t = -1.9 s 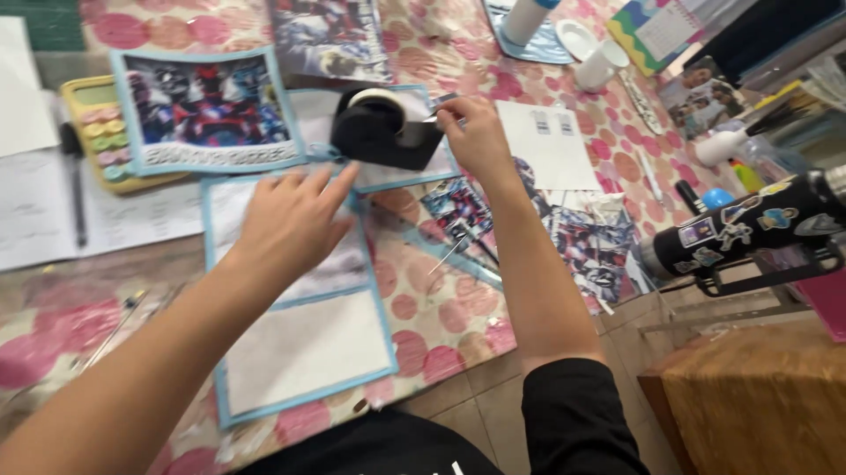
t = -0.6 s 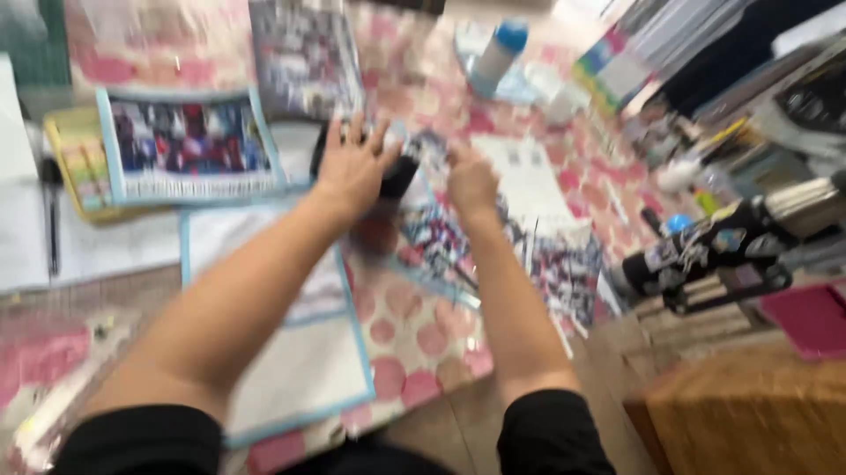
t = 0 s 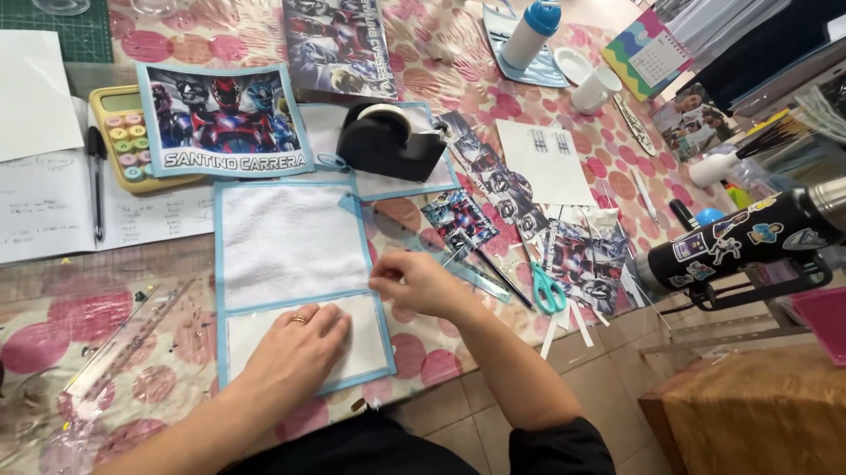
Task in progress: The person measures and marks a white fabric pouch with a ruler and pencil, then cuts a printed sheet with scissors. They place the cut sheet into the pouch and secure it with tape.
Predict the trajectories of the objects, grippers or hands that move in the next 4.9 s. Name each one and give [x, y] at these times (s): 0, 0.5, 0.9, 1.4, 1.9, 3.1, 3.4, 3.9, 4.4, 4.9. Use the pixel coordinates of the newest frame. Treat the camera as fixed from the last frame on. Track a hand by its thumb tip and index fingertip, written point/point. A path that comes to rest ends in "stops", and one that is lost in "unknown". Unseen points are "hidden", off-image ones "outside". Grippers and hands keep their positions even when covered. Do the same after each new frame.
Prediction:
piece of clear tape: [369, 289] [347, 298] [343, 302] hidden hidden hidden hidden hidden hidden hidden
piece of clear tape: hidden hidden hidden hidden [439, 113] [406, 296] [394, 362] [358, 378] stops
left hand: [337, 346]/[345, 319] [337, 349]/[345, 316] [338, 349]/[347, 317] [365, 266]/[378, 223] [391, 142]/[411, 122] [315, 347]/[336, 308] [317, 381]/[335, 355] [323, 400]/[344, 375] [327, 405]/[349, 373] [329, 409]/[357, 375]
right hand: [373, 283]/[376, 287] [347, 292]/[356, 294] [348, 296]/[365, 290] [434, 145]/[434, 140] [445, 128]/[447, 132] [417, 313]/[410, 311] [396, 358]/[396, 354] [362, 373]/[367, 369] stops

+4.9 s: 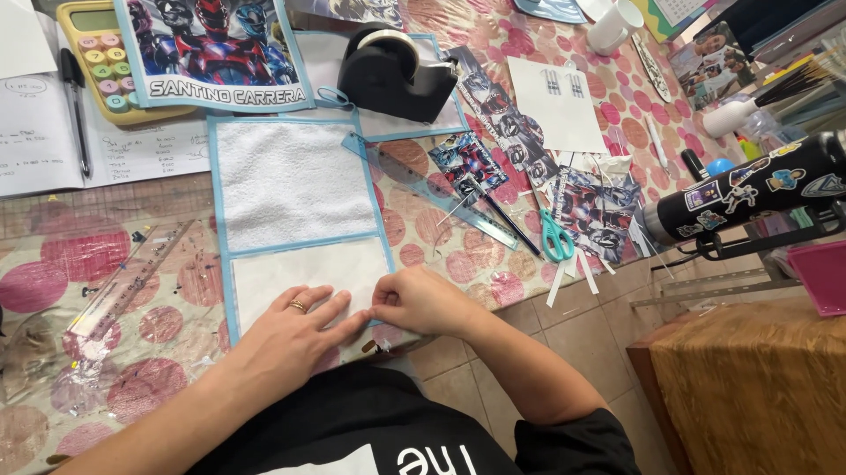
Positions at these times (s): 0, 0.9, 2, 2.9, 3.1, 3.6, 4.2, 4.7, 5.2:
piece of clear tape: hidden hidden [467, 71] [297, 302] [276, 319] [257, 348] hidden hidden hidden
left hand: [337, 347]/[365, 314] [397, 110]/[418, 65] [365, 143]/[398, 109] [247, 357]/[268, 331] [230, 358]/[258, 337] [225, 358]/[251, 339] [220, 367]/[257, 350] [339, 192]/[366, 153] [392, 82]/[418, 56]
right hand: [367, 313]/[380, 311] [441, 50]/[445, 47] [471, 116]/[464, 87] [303, 298]/[306, 293] [284, 317]/[290, 312] [257, 343]/[275, 338] [279, 339]/[286, 318] [440, 57]/[439, 53] [460, 52]/[460, 63]

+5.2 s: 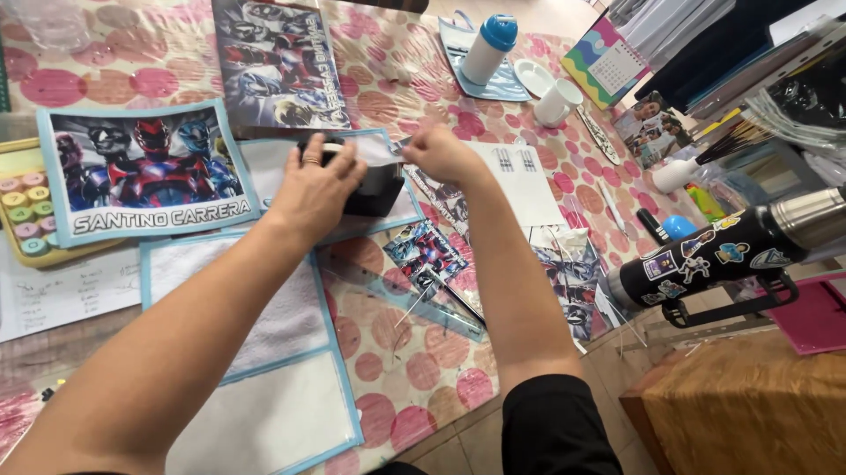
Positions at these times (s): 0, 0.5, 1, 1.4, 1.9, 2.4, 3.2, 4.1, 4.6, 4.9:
piece of clear tape: [398, 146] [393, 239] [388, 355] [340, 399] [341, 400] [357, 406] [343, 394] [341, 395] hidden hidden
left hand: [339, 192]/[363, 165] [352, 212]/[376, 177] [308, 387]/[324, 372] [308, 427]/[325, 404] [304, 413]/[334, 395] [304, 412]/[345, 391] [323, 420]/[340, 379] [327, 417]/[345, 393] [319, 407]/[338, 400] [343, 197]/[365, 160]
right hand: [404, 159]/[406, 166] [422, 188]/[427, 188] [392, 349]/[397, 325] [357, 392]/[373, 381] [363, 381]/[375, 381] [401, 370]/[398, 381] [351, 405]/[342, 399] [347, 413]/[350, 407] [413, 195]/[412, 194] [378, 163]/[381, 163]

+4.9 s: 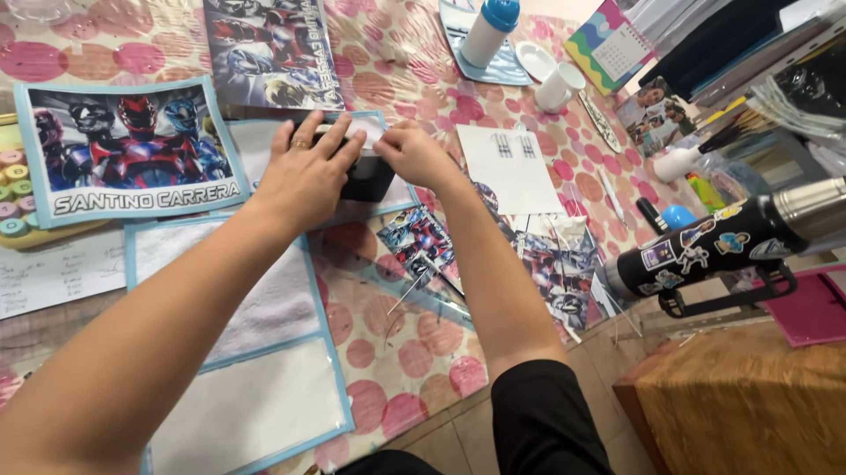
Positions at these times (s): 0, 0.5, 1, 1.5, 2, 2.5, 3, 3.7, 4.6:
white fabric pouch with blue trim: [241, 343] [241, 343] [241, 343] [241, 343] [241, 343] [241, 343] [241, 343] [241, 348] [207, 134]
piece of clear tape: hidden [400, 157] [378, 170] [168, 426] [141, 445] [146, 449] hidden hidden hidden
left hand: [338, 179]/[361, 141] [358, 171]/[379, 152] [317, 287]/[338, 256] outside/[203, 459] outside outside outside/[185, 465] [157, 420]/[110, 356] [40, 280]/[114, 204]
right hand: [375, 146]/[378, 145] [400, 160]/[406, 163] [393, 206]/[381, 185] [169, 408]/[171, 407] [157, 434]/[152, 428] [153, 439]/[149, 426] [162, 411]/[164, 394] [310, 372]/[323, 307] outside

